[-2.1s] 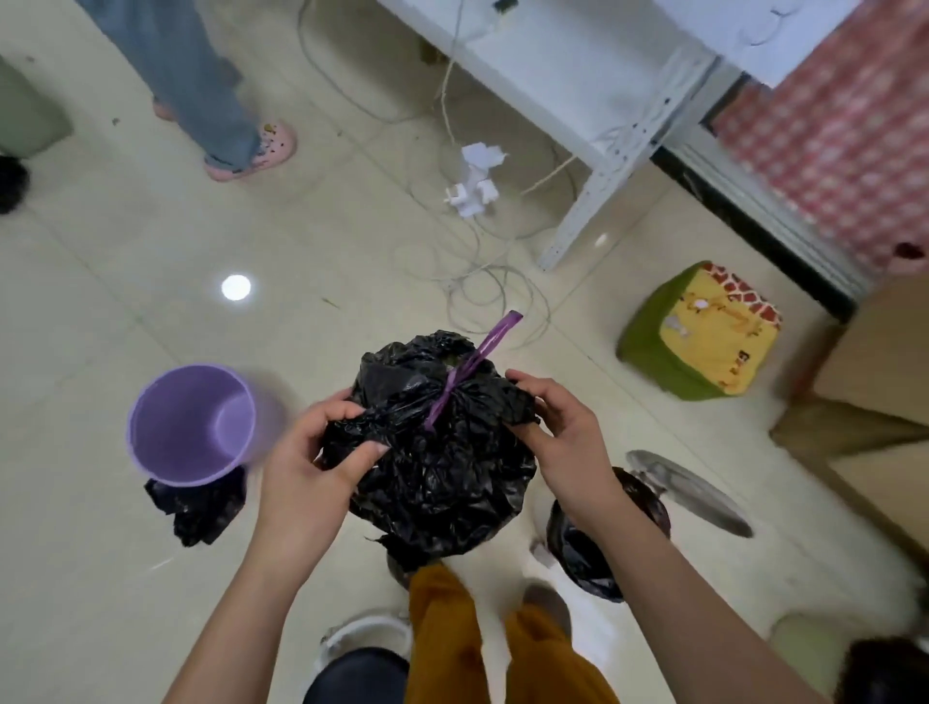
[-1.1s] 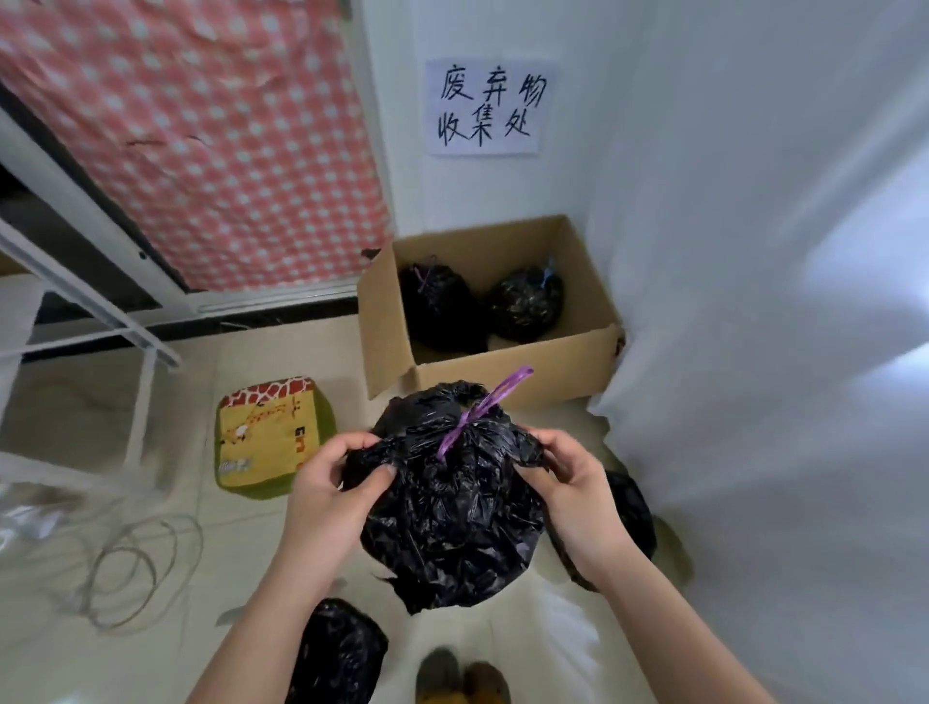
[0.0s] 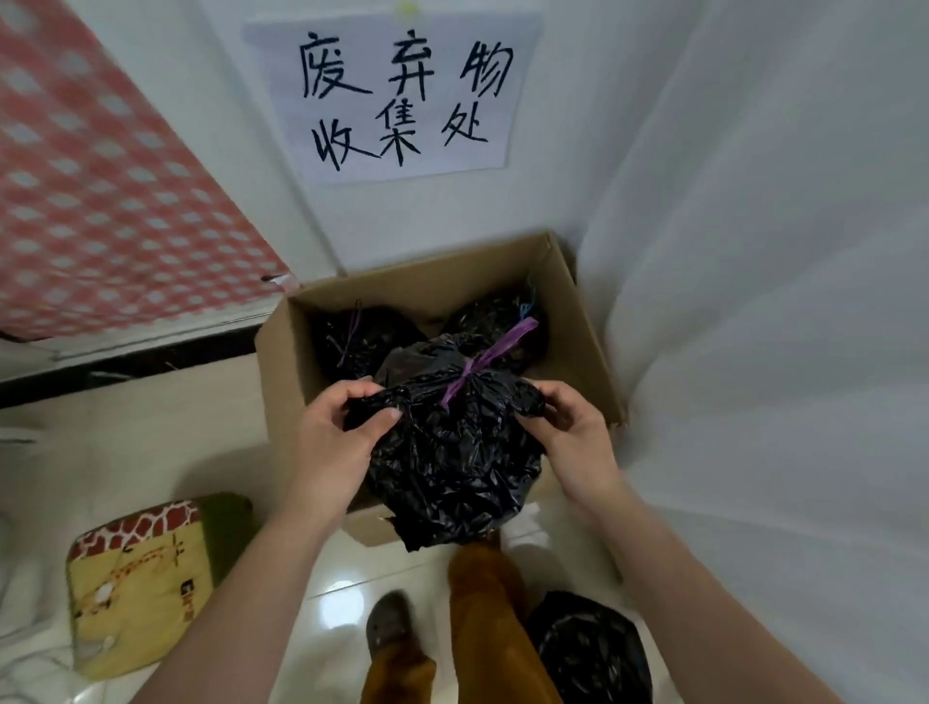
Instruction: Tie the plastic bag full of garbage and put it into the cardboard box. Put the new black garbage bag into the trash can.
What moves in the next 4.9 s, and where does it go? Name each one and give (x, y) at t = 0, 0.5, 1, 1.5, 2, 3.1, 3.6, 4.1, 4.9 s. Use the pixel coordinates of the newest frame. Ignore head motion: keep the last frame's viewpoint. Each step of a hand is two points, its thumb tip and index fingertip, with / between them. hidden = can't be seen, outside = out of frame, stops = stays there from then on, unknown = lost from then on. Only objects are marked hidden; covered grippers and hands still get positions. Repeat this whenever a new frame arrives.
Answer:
full black garbage bag with purple tie: (450, 443) (458, 420) (463, 424) (459, 426) (459, 426) hidden hidden hidden hidden
left hand: (396, 406)/(384, 384) (425, 390)/(416, 380) (432, 405)/(427, 394) (435, 422)/(408, 371) (397, 446)/(354, 397) outside outside outside outside
right hand: (517, 416)/(515, 391) (492, 384)/(490, 370) (490, 397)/(486, 383) (473, 408)/(482, 357) (430, 429)/(423, 372) outside outside outside outside

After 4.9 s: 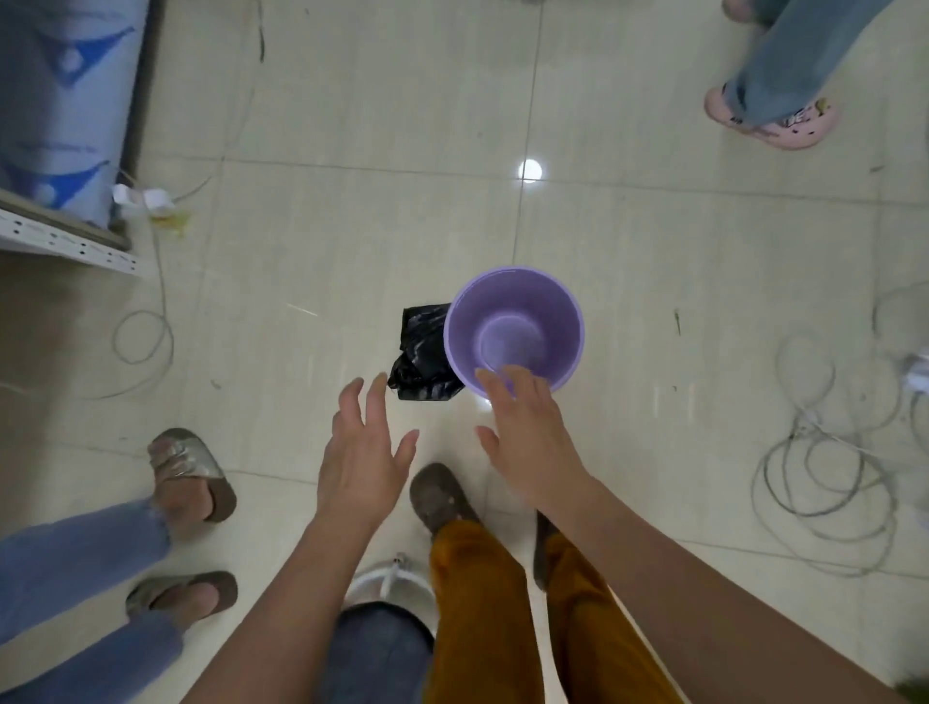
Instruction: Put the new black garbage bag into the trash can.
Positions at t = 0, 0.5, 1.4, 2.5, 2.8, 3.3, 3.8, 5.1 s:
new black garbage bag: (424, 354) (424, 354) (424, 354) (420, 353) (425, 342) (463, 358) (489, 384) (462, 386)
left hand: (410, 429)/(378, 375) (363, 370)/(350, 336) (351, 355)/(356, 317) (368, 299)/(375, 298) (374, 304)/(383, 301) (449, 394)/(458, 326) (451, 340)/(467, 332) (430, 314)/(430, 306)
right hand: (476, 421)/(481, 365) (398, 381)/(404, 346) (377, 360)/(386, 340) (406, 365)/(452, 325) (411, 408)/(438, 351) (481, 350)/(478, 341) (519, 331)/(538, 311) (514, 388)/(498, 366)

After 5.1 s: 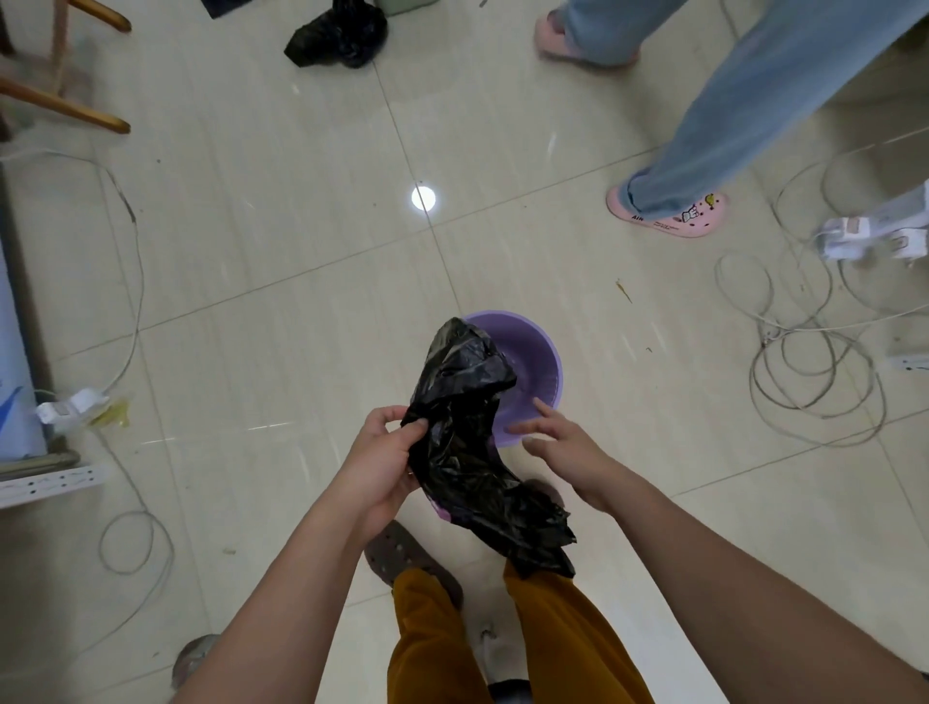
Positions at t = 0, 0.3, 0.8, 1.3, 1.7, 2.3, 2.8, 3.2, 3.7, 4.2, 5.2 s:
new black garbage bag: (472, 447) (465, 432) (468, 425) (492, 433) (502, 461) (502, 447) (507, 429) (498, 419) (509, 402) (497, 413) (498, 343)
left hand: (425, 420)/(421, 412) (424, 409)/(419, 401) (439, 401)/(424, 397) (414, 429)/(414, 426) (403, 454)/(416, 421) (398, 433)/(406, 423) (381, 429)/(400, 426) (428, 445)/(405, 409) (432, 410)/(408, 393) (427, 401)/(426, 419) (450, 331)/(458, 334)
right hand: (527, 443)/(503, 429) (529, 425)/(489, 389) (538, 402)/(498, 372) (567, 406)/(571, 357) (610, 399)/(612, 411) (594, 437)/(589, 419) (616, 390)/(604, 392) (593, 432)/(588, 414) (603, 393)/(587, 385) (572, 404)/(552, 403) (547, 347)/(541, 329)

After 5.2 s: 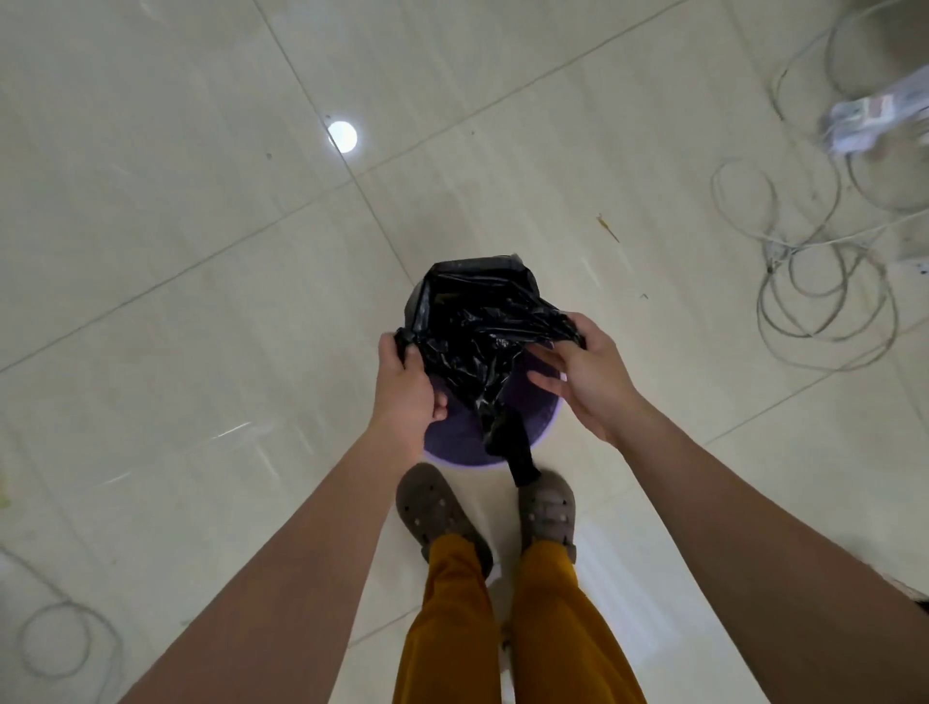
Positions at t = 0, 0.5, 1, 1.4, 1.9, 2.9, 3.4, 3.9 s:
new black garbage bag: (476, 341) (478, 358) (488, 382) (477, 383) (469, 378) (475, 356) (470, 367) (472, 345)
purple plastic trash can: (479, 406) (479, 406) (479, 406) (479, 406) (479, 406) (484, 372) (478, 376) (477, 365)
left hand: (408, 343)/(420, 346) (414, 358)/(425, 349) (418, 396)/(420, 409) (386, 404)/(382, 372) (384, 394)/(373, 354) (431, 334)/(431, 295) (402, 405)/(379, 361) (408, 398)/(371, 380)
right hand: (548, 343)/(537, 319) (554, 397)/(541, 374) (549, 409)/(550, 399) (575, 398)/(567, 359) (562, 359)/(555, 326) (526, 297)/(526, 291) (547, 370)/(552, 346) (554, 373)/(578, 359)

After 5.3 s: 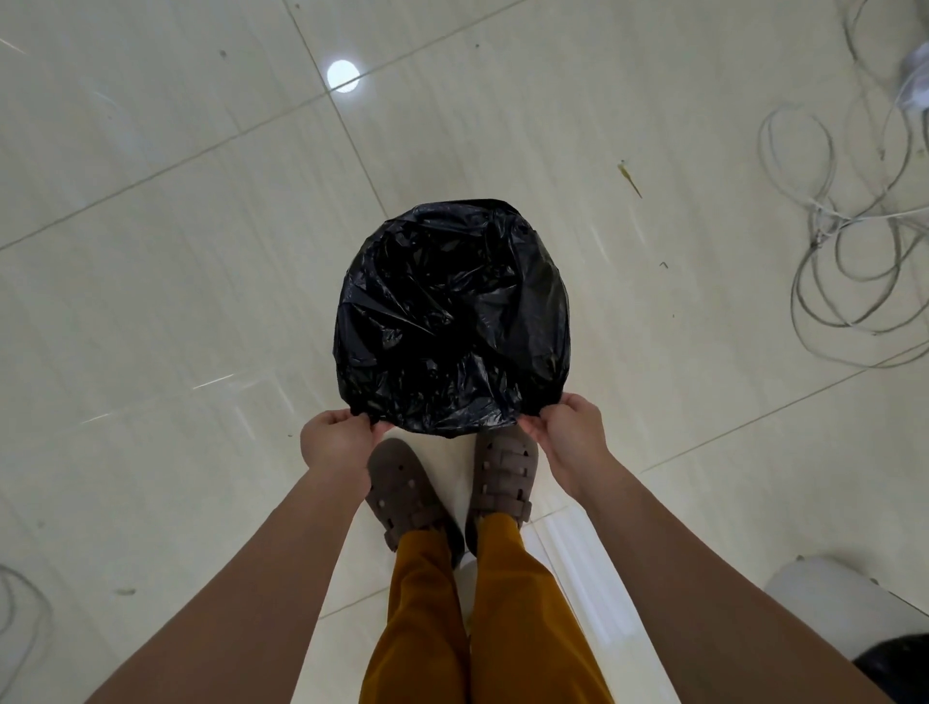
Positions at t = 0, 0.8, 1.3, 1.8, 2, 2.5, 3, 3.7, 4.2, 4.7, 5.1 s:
new black garbage bag: (453, 319) (451, 313) (449, 310) (447, 311) (446, 326) (441, 333) (420, 284) stops
purple plastic trash can: (453, 327) (453, 317) (450, 314) (449, 315) (448, 331) (443, 338) (422, 290) (434, 288) (430, 304) stops
left hand: (369, 424)/(364, 415) (388, 353)/(358, 330) (381, 301)/(357, 286) (384, 236)/(377, 220) (373, 225)/(380, 260) (346, 345)/(353, 343) (347, 342)/(309, 279) (344, 311)/(338, 231) (401, 370)/(382, 310) (376, 324)/(313, 226) (146, 237)/(25, 72)
right hand: (538, 420)/(535, 397) (526, 343)/(549, 323) (518, 301)/(547, 271) (490, 252)/(522, 209) (498, 241)/(519, 223) (504, 330)/(546, 296) (493, 326)/(538, 296) (515, 344)/(531, 262) (478, 346)/(514, 283) (475, 328)/(524, 230) (433, 233)/(500, 24)

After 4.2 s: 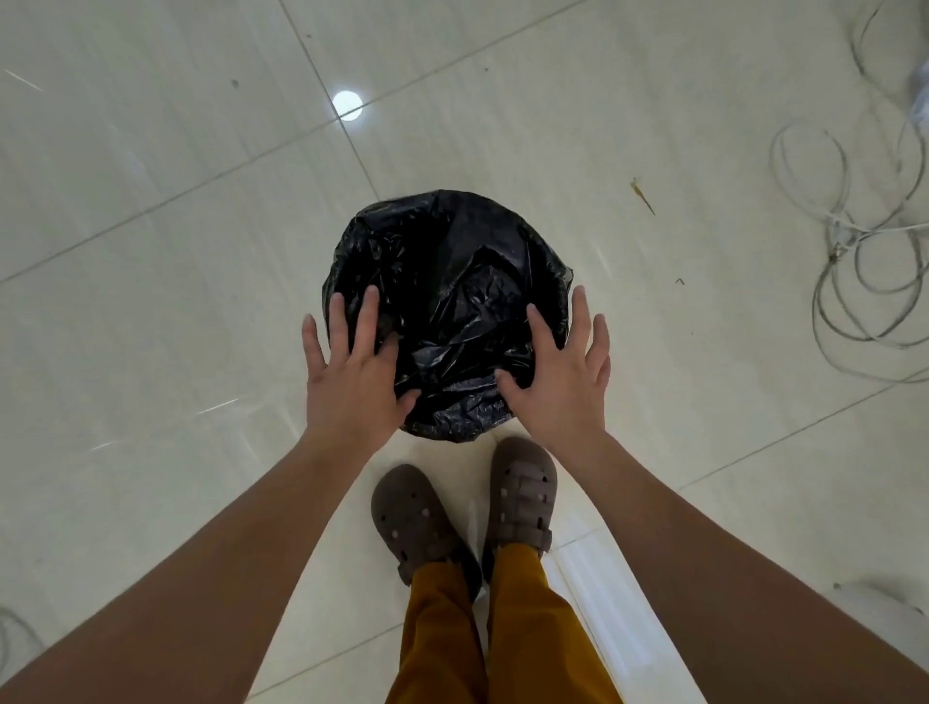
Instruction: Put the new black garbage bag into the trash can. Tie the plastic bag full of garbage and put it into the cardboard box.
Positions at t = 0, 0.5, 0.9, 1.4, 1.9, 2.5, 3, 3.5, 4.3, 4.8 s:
left hand: (417, 395)/(397, 332) (398, 349)/(333, 248) (166, 262)/(37, 85) unknown
right hand: (497, 368)/(533, 303) (502, 351)/(553, 248) (486, 252)/(561, 23) unknown

